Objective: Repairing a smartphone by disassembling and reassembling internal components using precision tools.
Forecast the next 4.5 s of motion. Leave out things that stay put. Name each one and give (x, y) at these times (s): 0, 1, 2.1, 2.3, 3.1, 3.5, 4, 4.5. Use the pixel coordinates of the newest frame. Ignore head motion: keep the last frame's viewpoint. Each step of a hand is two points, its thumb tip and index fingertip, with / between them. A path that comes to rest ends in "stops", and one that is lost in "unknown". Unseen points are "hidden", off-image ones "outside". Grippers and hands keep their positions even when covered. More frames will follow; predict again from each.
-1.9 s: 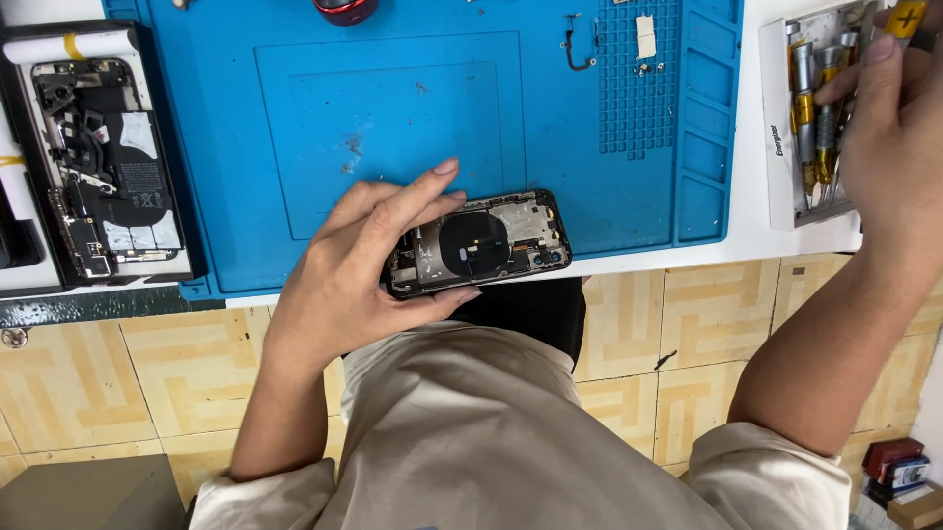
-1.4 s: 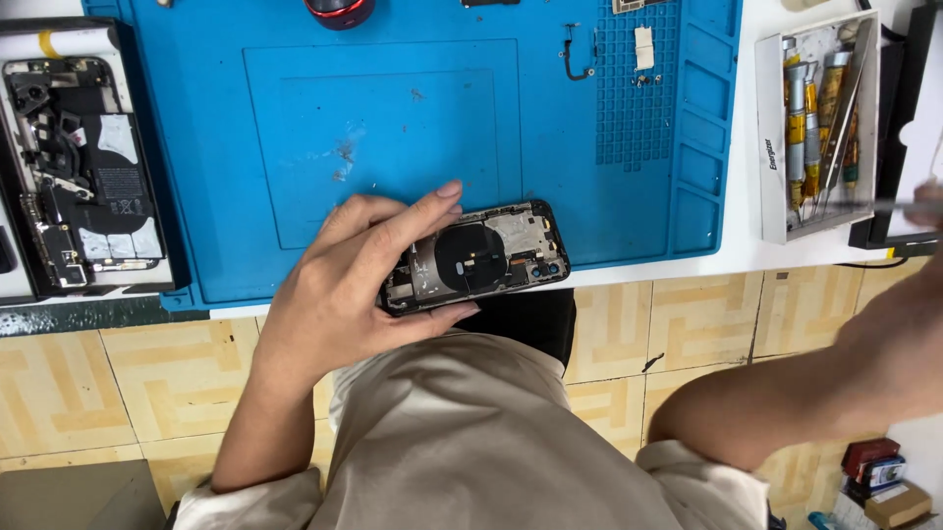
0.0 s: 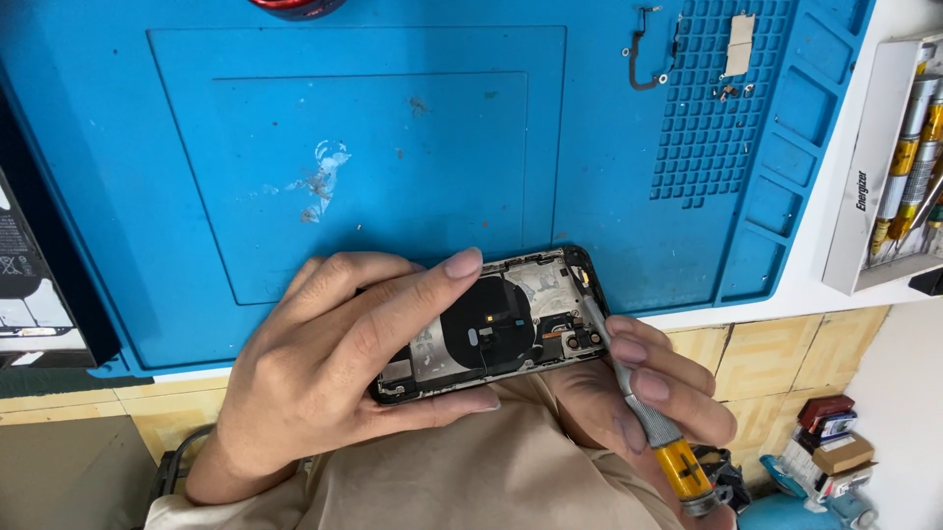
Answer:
silver screwdriver with yellow plus-marked band: (645, 408) (636, 428) (655, 397) (660, 394) (666, 395) (664, 391) (685, 385) (720, 361)
left hand: (494, 393)/(456, 262) (490, 425)/(458, 297) (501, 390)/(471, 269) (501, 392)/(470, 271) (500, 390)/(472, 273) (499, 387)/(471, 273) (500, 392)/(471, 276) (508, 399)/(516, 305)
right hand: (610, 391)/(646, 380) (631, 456)/outside (641, 436)/(742, 507) (655, 428)/(749, 496) (655, 423)/(758, 490) (641, 414)/(770, 494) (667, 380)/(789, 477) (725, 363)/(845, 430)

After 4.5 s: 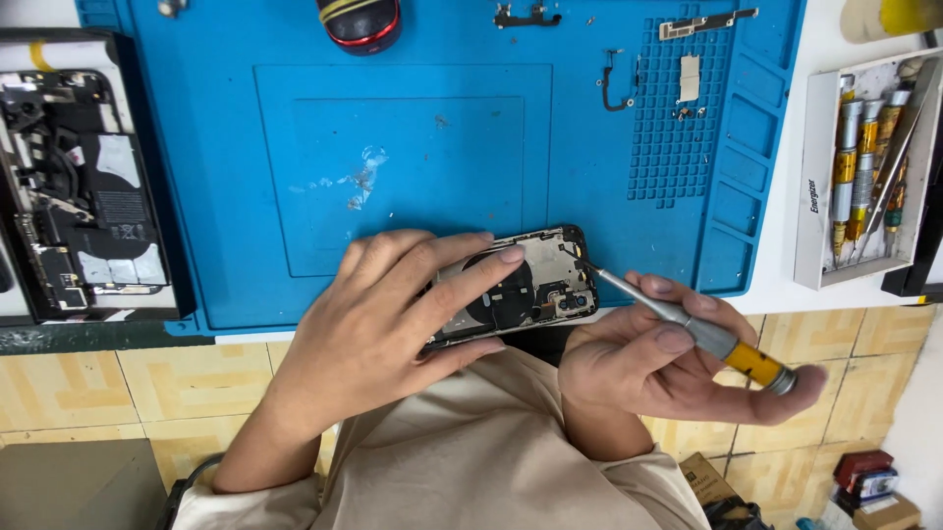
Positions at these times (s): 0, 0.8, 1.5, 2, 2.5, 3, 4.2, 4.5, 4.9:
open smartphone housing with round black coil: (497, 286) (517, 284) (500, 295) stops
silver screwdriver with yellow plus-marked band: (695, 330) (710, 294) (717, 295) (717, 305) (710, 307) (706, 306) (704, 316) stops
left hand: (504, 345)/(508, 254) (563, 259)/(557, 276) (326, 22)/(358, 48) (221, 175)/(204, 191) (146, 170)/(137, 167) (142, 158)/(135, 155) (164, 147)/(107, 112) (189, 127)/(138, 77) (161, 93)/(120, 58)
right hand: (697, 327)/(805, 382) (712, 301)/(822, 311) (718, 297)/(825, 310) (714, 299)/(820, 324) (706, 297)/(816, 326) (701, 300)/(814, 325) (697, 306)/(810, 347) stops

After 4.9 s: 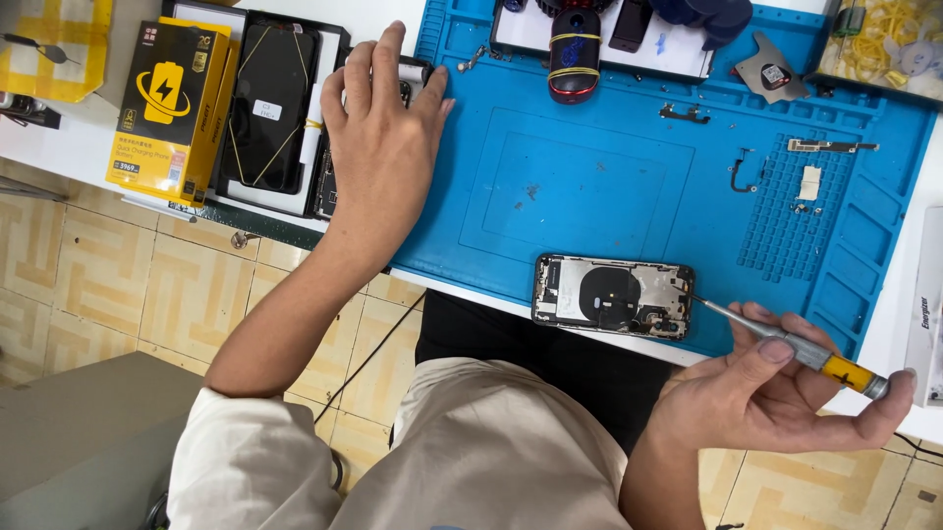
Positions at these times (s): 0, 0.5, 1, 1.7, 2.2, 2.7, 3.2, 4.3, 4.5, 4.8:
silver screwdriver with yellow plus-marked band: (799, 347) (806, 376) (732, 379) (726, 380) (716, 364) (716, 384) (709, 358) stops
left hand: (452, 95)/(440, 73) (499, 286)/(484, 224) (591, 337)/(599, 255) (597, 332)/(593, 248) (595, 332)/(593, 249) (590, 313)/(604, 281) (583, 327)/(600, 272) stops
right hand: (791, 343)/(899, 390) (796, 373)/(896, 439) (729, 378)/(780, 457) (717, 373)/(770, 453) (705, 355)/(755, 413) (690, 390)/(753, 464) (710, 390)/(737, 427) (721, 406)/(747, 432) (706, 414)/(756, 433) (712, 412)/(747, 428)

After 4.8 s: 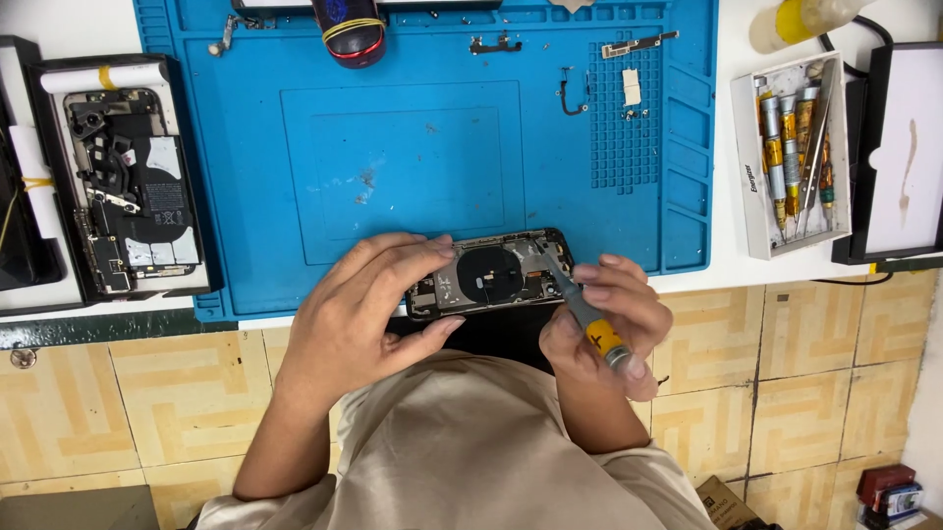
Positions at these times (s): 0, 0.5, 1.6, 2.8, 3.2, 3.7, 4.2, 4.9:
silver screwdriver with yellow plus-marked band: (584, 309) (585, 309) (655, 287) (664, 275) (661, 274) (660, 276) (662, 282) (588, 321)
left hand: (466, 314)/(446, 257) (467, 313)/(447, 257) (475, 321)/(466, 262) (178, 104)/(172, 106) (171, 101)/(174, 106) (178, 105)/(179, 97) (267, 215)/(232, 180) (469, 326)/(460, 264)
right hand: (599, 352)/(629, 361) (559, 327)/(634, 365) (649, 287)/(740, 319) (668, 268)/(747, 289) (663, 270)/(745, 289) (664, 273)/(744, 288) (663, 279)/(747, 292) (579, 321)/(638, 393)

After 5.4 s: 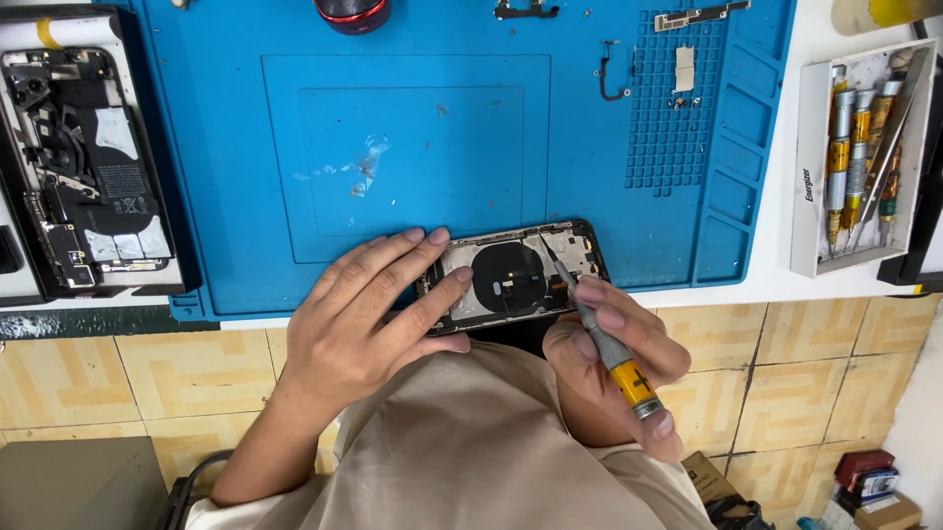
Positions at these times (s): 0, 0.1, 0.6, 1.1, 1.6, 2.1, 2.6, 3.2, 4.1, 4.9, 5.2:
silver screwdriver with yellow plus-marked band: (604, 337) (611, 337) (615, 333) (611, 329) (600, 328) (600, 318) (606, 321) (607, 325) (613, 318) (662, 304) (678, 284)
right hand: (597, 335)/(662, 427) (608, 341)/(674, 426) (608, 336)/(672, 417) (606, 333)/(670, 413) (602, 338)/(656, 414) (596, 329)/(646, 400) (616, 369)/(659, 393) (616, 367)/(660, 392) (612, 337)/(673, 387) (659, 312)/(758, 363) (682, 293)/(792, 318)

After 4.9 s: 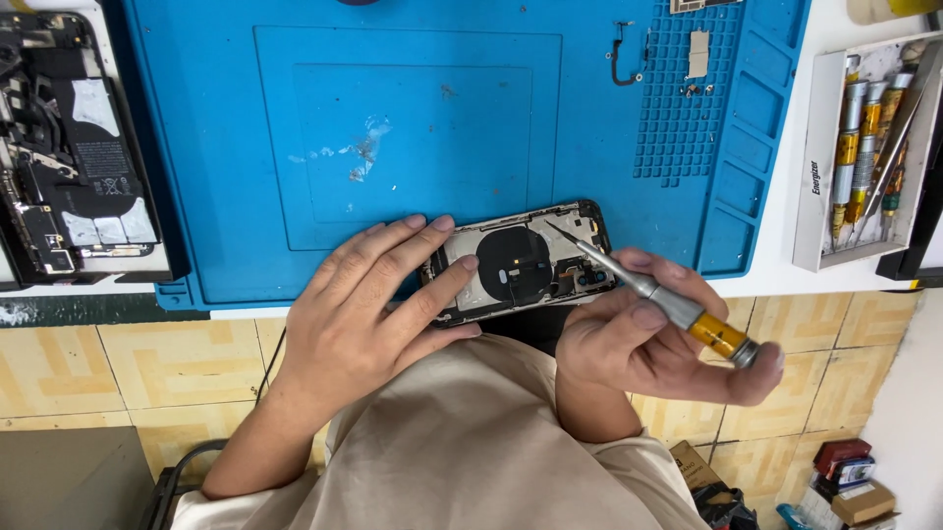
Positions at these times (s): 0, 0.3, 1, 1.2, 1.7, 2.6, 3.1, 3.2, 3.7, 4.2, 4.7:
open smartphone housing with round black coil: (516, 264) (516, 259) (524, 269) (524, 269) (524, 269) (524, 269) (526, 268) (526, 264) (538, 264) stops
silver screwdriver with yellow plus-marked band: (666, 299) (683, 280) (683, 285) (693, 285) (695, 292) (700, 289) (695, 336) (680, 361) (621, 353) (608, 332) (616, 335)
left hand: (484, 327)/(470, 263) (490, 319)/(476, 251) (515, 250)/(522, 273) (372, 201)/(343, 201) (109, 73)/(119, 89) (127, 88)/(115, 72) (471, 367)/(466, 293) (484, 344)/(491, 289) (491, 338)/(487, 284) (500, 333)/(487, 280) (501, 330)/(492, 276)
right hand: (663, 307)/(763, 360) (687, 289)/(798, 315) (700, 287)/(798, 311) (703, 283)/(798, 317) (699, 295)/(798, 316) (697, 287)/(799, 315) (696, 337)/(779, 395) (678, 361)/(754, 432) (607, 344)/(679, 445) (603, 320)/(660, 433) (610, 340)/(666, 428)

